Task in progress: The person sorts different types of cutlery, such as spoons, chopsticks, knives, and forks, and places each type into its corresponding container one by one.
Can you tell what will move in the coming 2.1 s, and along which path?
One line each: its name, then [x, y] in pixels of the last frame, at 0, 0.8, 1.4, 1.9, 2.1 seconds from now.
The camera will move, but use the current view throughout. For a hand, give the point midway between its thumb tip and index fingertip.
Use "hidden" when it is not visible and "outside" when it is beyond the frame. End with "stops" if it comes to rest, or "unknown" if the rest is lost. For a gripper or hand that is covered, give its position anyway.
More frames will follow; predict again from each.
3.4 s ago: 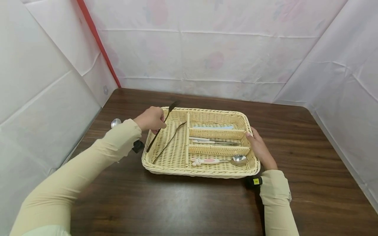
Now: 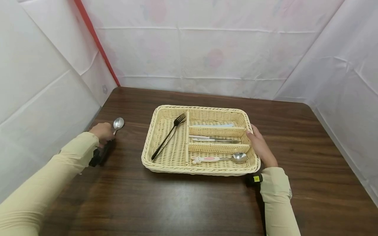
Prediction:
black-handled metal spoon: [111, 139] [113, 138] [120, 128] [144, 131] [157, 132]
left hand: [105, 137] [108, 135] [120, 124] [145, 127] [157, 129]

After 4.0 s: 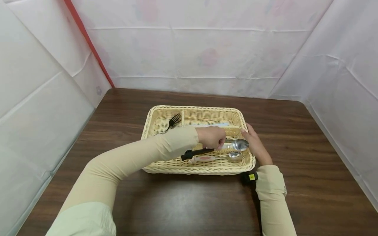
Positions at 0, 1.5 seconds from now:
black-handled metal spoon: [215, 149] [215, 162]
left hand: [214, 150] [214, 161]

